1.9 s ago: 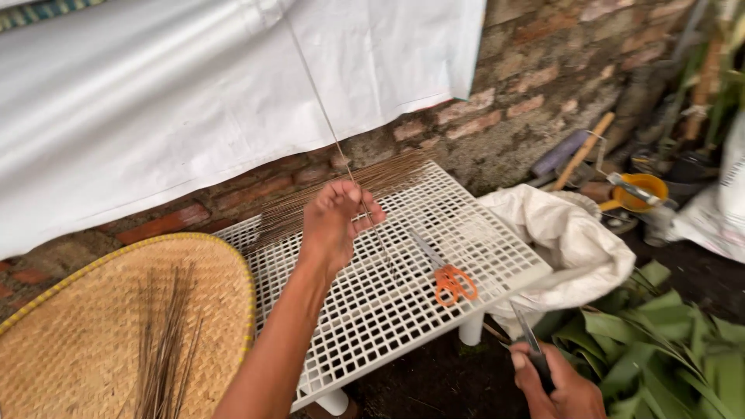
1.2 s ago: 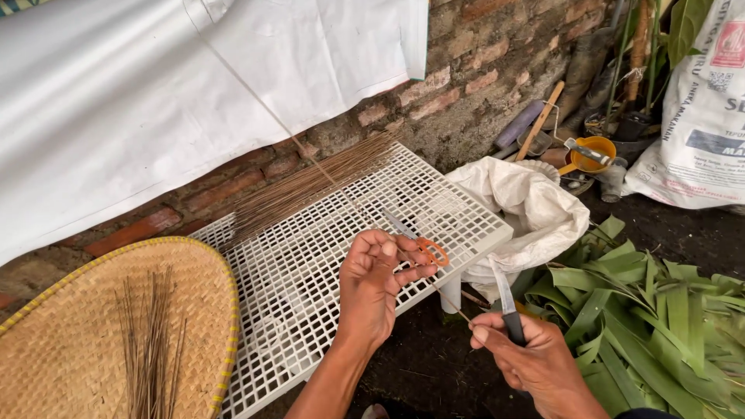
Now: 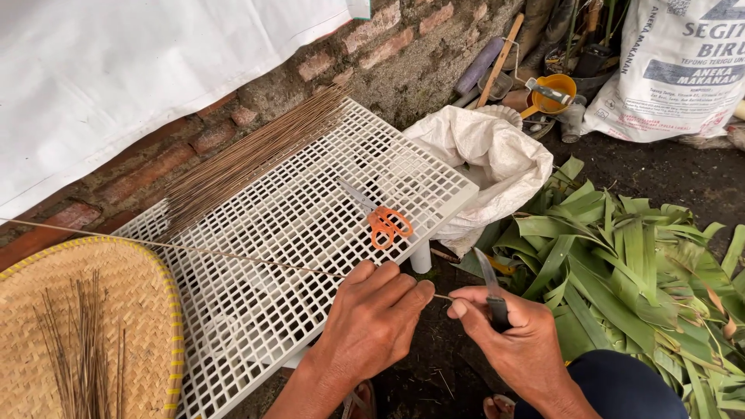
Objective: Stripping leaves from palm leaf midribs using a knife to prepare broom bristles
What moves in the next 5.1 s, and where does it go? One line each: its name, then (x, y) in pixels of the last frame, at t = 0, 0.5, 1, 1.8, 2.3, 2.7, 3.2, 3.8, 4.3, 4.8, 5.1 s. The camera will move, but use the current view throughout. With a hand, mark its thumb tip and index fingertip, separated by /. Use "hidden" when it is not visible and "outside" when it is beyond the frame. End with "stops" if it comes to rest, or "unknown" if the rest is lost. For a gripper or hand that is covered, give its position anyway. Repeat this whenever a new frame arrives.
black-handled knife: (495, 297) (483, 290) (472, 270) (480, 289) (468, 300) (459, 313) (455, 317) (461, 319) (463, 318) (464, 320) (460, 335)
thin brown palm midrib: (239, 256) (237, 251) (338, 291) (307, 250) (339, 263) (347, 264) stops
left hand: (422, 294)/(428, 288) (428, 296)/(435, 286) (433, 287)/(427, 303) (414, 291)/(419, 301) (425, 309)/(425, 313) (430, 315)/(430, 320) (432, 311)/(429, 322) (430, 311)/(431, 319) (430, 310)/(432, 320) (432, 311)/(432, 321) (420, 327)/(433, 333)
right hand: (456, 307)/(453, 299) (449, 304)/(447, 309) (449, 282)/(444, 288) (482, 300)/(455, 284) (471, 321)/(453, 300) (464, 335)/(458, 301) (461, 340)/(456, 305) (467, 338)/(463, 309) (466, 338)/(464, 311) (464, 332)/(444, 324) (463, 345)/(462, 316)

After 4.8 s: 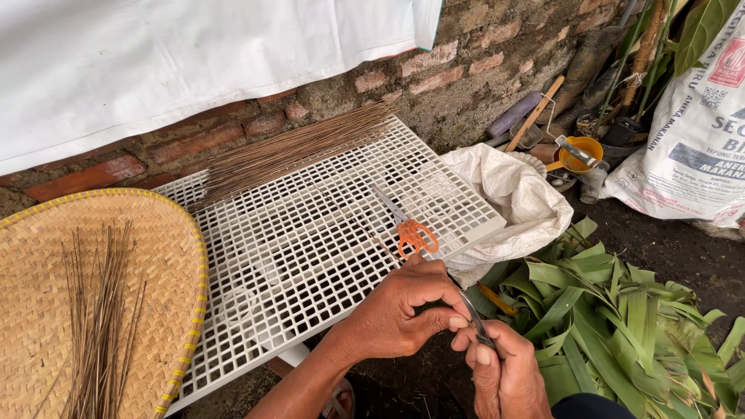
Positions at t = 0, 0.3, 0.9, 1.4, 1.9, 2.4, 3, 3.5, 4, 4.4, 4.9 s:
black-handled knife: (481, 334) (473, 348) (482, 339) (483, 337) (482, 333) (483, 329) (483, 327) (483, 326) (483, 325) (487, 324) (492, 327)
right hand: (481, 343)/(459, 336) (476, 357)/(478, 331) (480, 348)/(458, 335) (479, 343)/(464, 343) (479, 340)/(469, 343) (482, 342)/(484, 334) (481, 346)/(493, 320) (480, 344)/(493, 319) (481, 344)/(494, 319) (486, 344)/(495, 321) (489, 349)/(501, 315)

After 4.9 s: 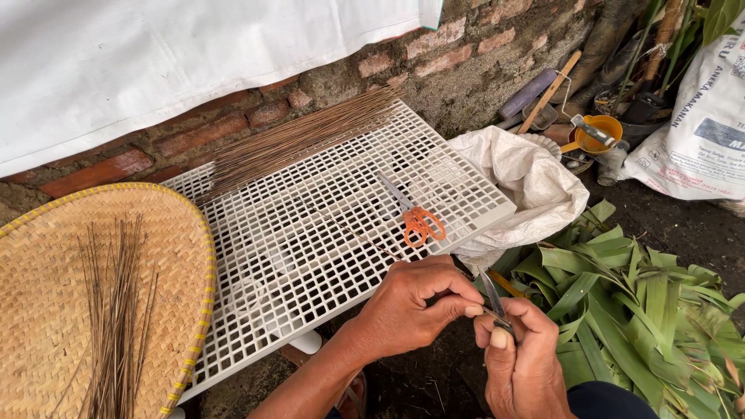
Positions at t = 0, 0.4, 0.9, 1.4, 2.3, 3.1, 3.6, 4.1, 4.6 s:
black-handled knife: (501, 318) (496, 315) (499, 313) (513, 317) (509, 320) (499, 330) (486, 345) (481, 339) (492, 329)
thin brown palm midrib: (390, 255) (390, 255) (395, 258) (416, 268) (437, 277) (455, 300) (462, 319) (468, 325) (469, 309)
left hand: (481, 302)/(477, 304) (481, 298)/(479, 306) (485, 299)/(483, 308) (485, 295)/(481, 300) (481, 295)/(475, 301) (459, 300)/(465, 302) (448, 304)/(469, 321) (459, 317)/(479, 331) (458, 292)/(467, 309)
right hand: (498, 340)/(511, 306) (492, 338)/(509, 302) (495, 335)/(512, 298) (509, 332)/(517, 311) (511, 341)/(521, 311) (502, 347)/(507, 320) (484, 353)/(481, 335) (481, 347)/(480, 328) (494, 345)/(492, 330)

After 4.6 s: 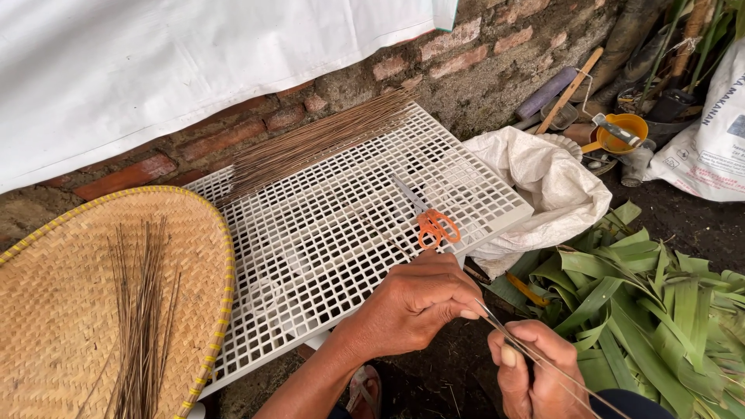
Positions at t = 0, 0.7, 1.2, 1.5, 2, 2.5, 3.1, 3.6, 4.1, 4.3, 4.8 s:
black-handled knife: (508, 335) (511, 334) (500, 331) (500, 333) (506, 329) (499, 328) (500, 326) (497, 323) (492, 321) stops
thin brown palm midrib: (483, 315) (483, 317) (483, 322) (486, 323) (495, 324) (499, 328) (509, 330) (519, 330) (528, 330) (535, 332) (547, 338)
left hand: (472, 298)/(481, 316) (454, 296)/(474, 310) (448, 302)/(474, 312) (454, 306)/(480, 317) (469, 311)/(475, 303) (474, 319)/(481, 318) (475, 319)/(481, 308) (475, 306)/(472, 305) (473, 303)/(468, 302) (473, 304)/(475, 291) (469, 299)/(465, 299)
right hand: (510, 352)/(507, 337) (508, 347)/(498, 354) (501, 350)/(499, 332) (502, 354)/(504, 322) (502, 340)/(497, 345) (496, 345)/(504, 311) (498, 344)/(509, 305) (494, 338)/(498, 304) (488, 333)/(480, 322) (495, 336)/(496, 304) (488, 336)/(495, 302)

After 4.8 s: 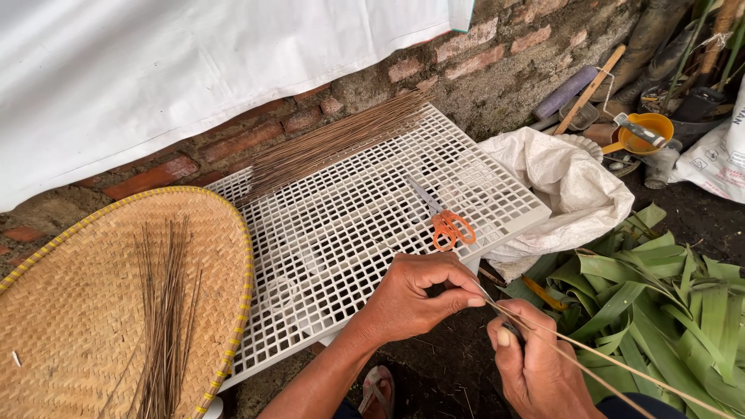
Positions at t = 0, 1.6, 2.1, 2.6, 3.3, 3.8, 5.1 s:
black-handled knife: (506, 321) hidden hidden (547, 276) hidden hidden (518, 283)
thin brown palm midrib: (565, 339) (301, 323) (99, 352) hidden hidden hidden hidden
left hand: (484, 298)/(480, 299) (291, 297)/(303, 296) (109, 328)/(112, 338) (177, 303)/(155, 318) (321, 177)/(326, 164) (318, 163)/(322, 154) (281, 94)/(277, 95)

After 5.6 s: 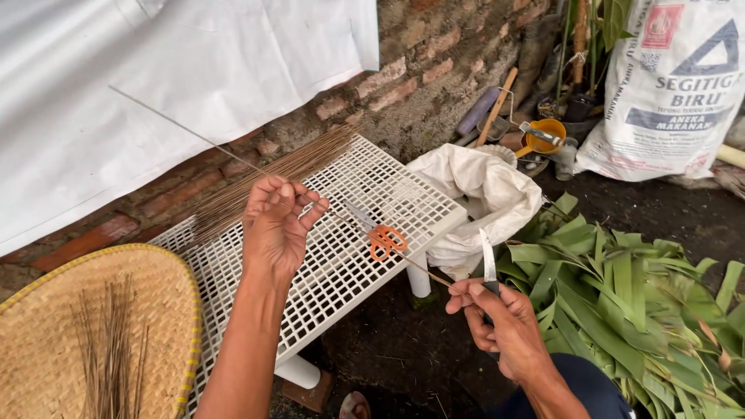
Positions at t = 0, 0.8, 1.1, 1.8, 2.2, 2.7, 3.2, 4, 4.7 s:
black-handled knife: (490, 280) (481, 299) (488, 302) (470, 297) (462, 275) (474, 292) (467, 293) (460, 256) (435, 286)
thin brown palm midrib: (297, 193) (293, 237) (305, 238) (325, 265) (324, 292) (326, 254) (279, 245) (297, 241) (313, 249)
left hand: (292, 186)/(283, 188) (274, 227)/(266, 225) (287, 228)/(284, 231) (421, 284)/(412, 296) (419, 282)/(420, 291) (408, 288)/(402, 298) (392, 279)/(389, 286) (400, 281)/(401, 290) (401, 277)/(403, 284)
right hand: (473, 289)/(451, 290) (463, 316)/(444, 301) (456, 316)/(452, 305) (445, 301)/(444, 298) (438, 284)/(436, 283) (444, 304)/(437, 304) (441, 305)/(449, 289) (459, 267)/(449, 257) (437, 300)/(427, 285)

